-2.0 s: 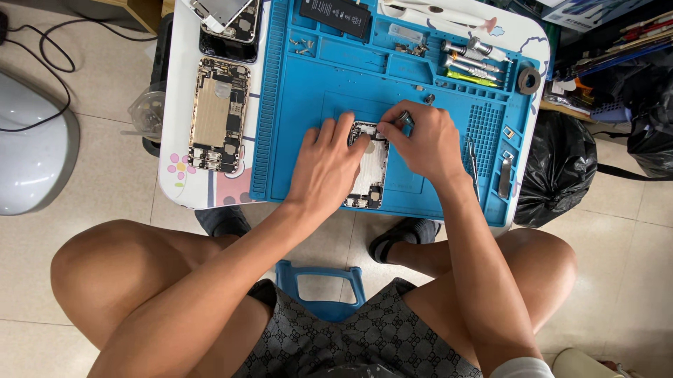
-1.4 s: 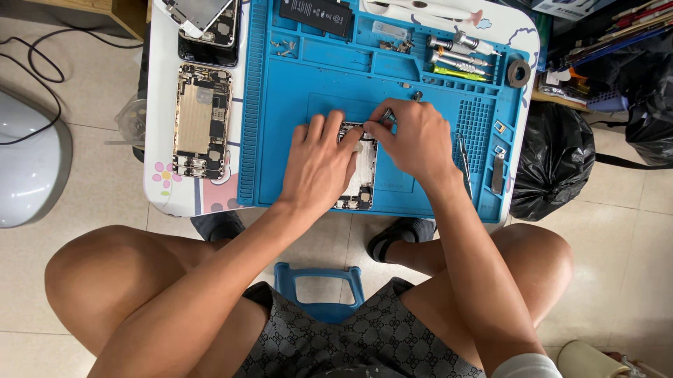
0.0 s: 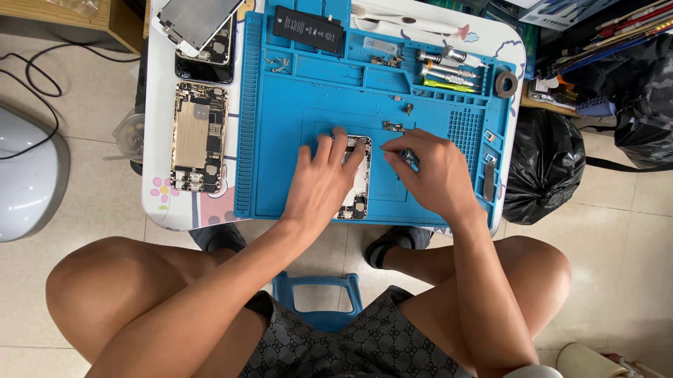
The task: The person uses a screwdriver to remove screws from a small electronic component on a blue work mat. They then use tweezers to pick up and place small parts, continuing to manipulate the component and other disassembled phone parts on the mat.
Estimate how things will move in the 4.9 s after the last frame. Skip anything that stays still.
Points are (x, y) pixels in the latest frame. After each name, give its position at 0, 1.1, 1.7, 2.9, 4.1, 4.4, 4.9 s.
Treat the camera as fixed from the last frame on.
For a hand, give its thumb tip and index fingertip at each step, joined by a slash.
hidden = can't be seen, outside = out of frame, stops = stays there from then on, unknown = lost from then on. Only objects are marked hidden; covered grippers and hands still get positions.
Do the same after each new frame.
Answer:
blue-grey precision screwdriver: (408, 159) (406, 189) (405, 182) (470, 122) (398, 148) (392, 151) (373, 139)
tiny silver metal bracket: hidden (382, 147) (382, 147) (382, 147) hidden hidden (357, 142)
left hand: (351, 172)/(359, 146) (345, 181)/(361, 157) (347, 177)/(361, 149) (352, 184)/(353, 149) (357, 190)/(354, 145) (362, 187)/(354, 143) (349, 188)/(341, 148)
right hand: (391, 151)/(384, 148) (390, 187)/(388, 185) (391, 182)/(387, 176) (451, 114)/(449, 110) (387, 146)/(386, 146) (386, 152)/(383, 151) (368, 143)/(364, 138)

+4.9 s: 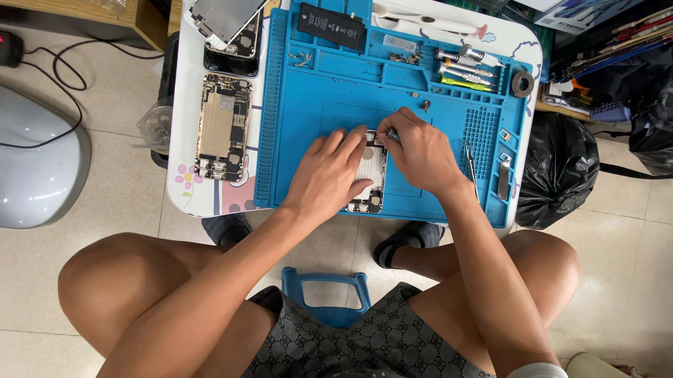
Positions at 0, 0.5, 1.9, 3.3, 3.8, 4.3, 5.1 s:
blue-grey precision screwdriver: (392, 134) (393, 132) (399, 149) (400, 150) (400, 148) stops
left hand: (367, 182)/(360, 142) (367, 181)/(362, 142) (374, 178)/(369, 140) (372, 179)/(369, 142) (374, 177)/(374, 138) (373, 181)/(368, 142) (372, 181)/(370, 142)

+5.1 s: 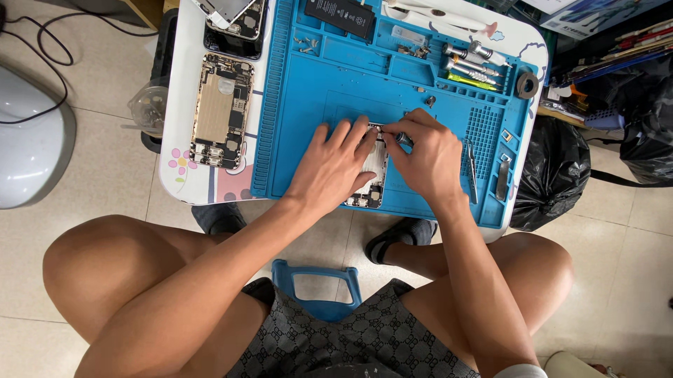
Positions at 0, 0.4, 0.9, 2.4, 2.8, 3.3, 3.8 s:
blue-grey precision screwdriver: (403, 140) (401, 137) (401, 136) (424, 128) (486, 124) (495, 137) (513, 148)
left hand: (372, 176)/(373, 135) (374, 174)/(375, 134) (373, 173)/(376, 134) (373, 175)/(375, 128) (388, 173)/(379, 121) (372, 110)/(396, 93) (376, 102)/(393, 99)
right hand: (389, 133)/(385, 134) (386, 131)/(384, 132) (386, 130)/(385, 130) (412, 117)/(409, 109) (514, 91)/(466, 104) (521, 110)/(469, 129) (536, 122)/(486, 138)

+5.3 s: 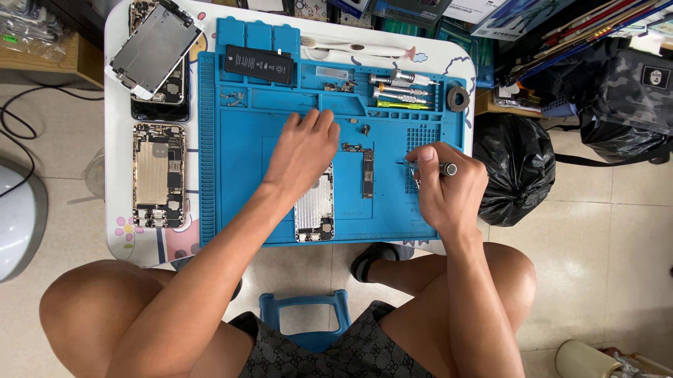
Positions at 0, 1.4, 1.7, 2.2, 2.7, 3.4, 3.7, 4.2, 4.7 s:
blue-grey precision screwdriver: (429, 166) (395, 170) (392, 171) (389, 173) (384, 177) (384, 177) (384, 177) (380, 178) (378, 180)
left hand: (321, 132)/(321, 140) (279, 154)/(288, 162) (283, 167)/(294, 154) (281, 175)/(292, 148) (279, 180)/(274, 158) (305, 183)/(301, 137) (307, 174)/(314, 150) (281, 175)/(301, 146) (258, 165)/(274, 144)
right hand: (432, 145)/(407, 162) (414, 143)/(371, 166) (410, 145)/(369, 167) (405, 146)/(366, 168) (395, 151)/(358, 170) (403, 154)/(360, 173) (402, 152)/(359, 172) (396, 155)/(355, 175) (395, 156)/(354, 177)

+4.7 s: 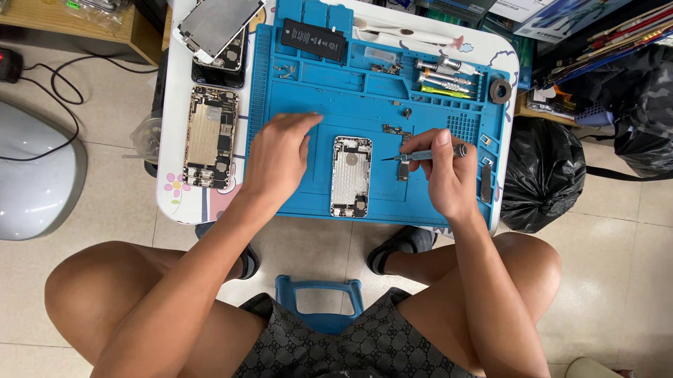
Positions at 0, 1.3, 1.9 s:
left hand: (303, 136)/(321, 116) (298, 139)/(296, 143) (350, 132)/(358, 135)

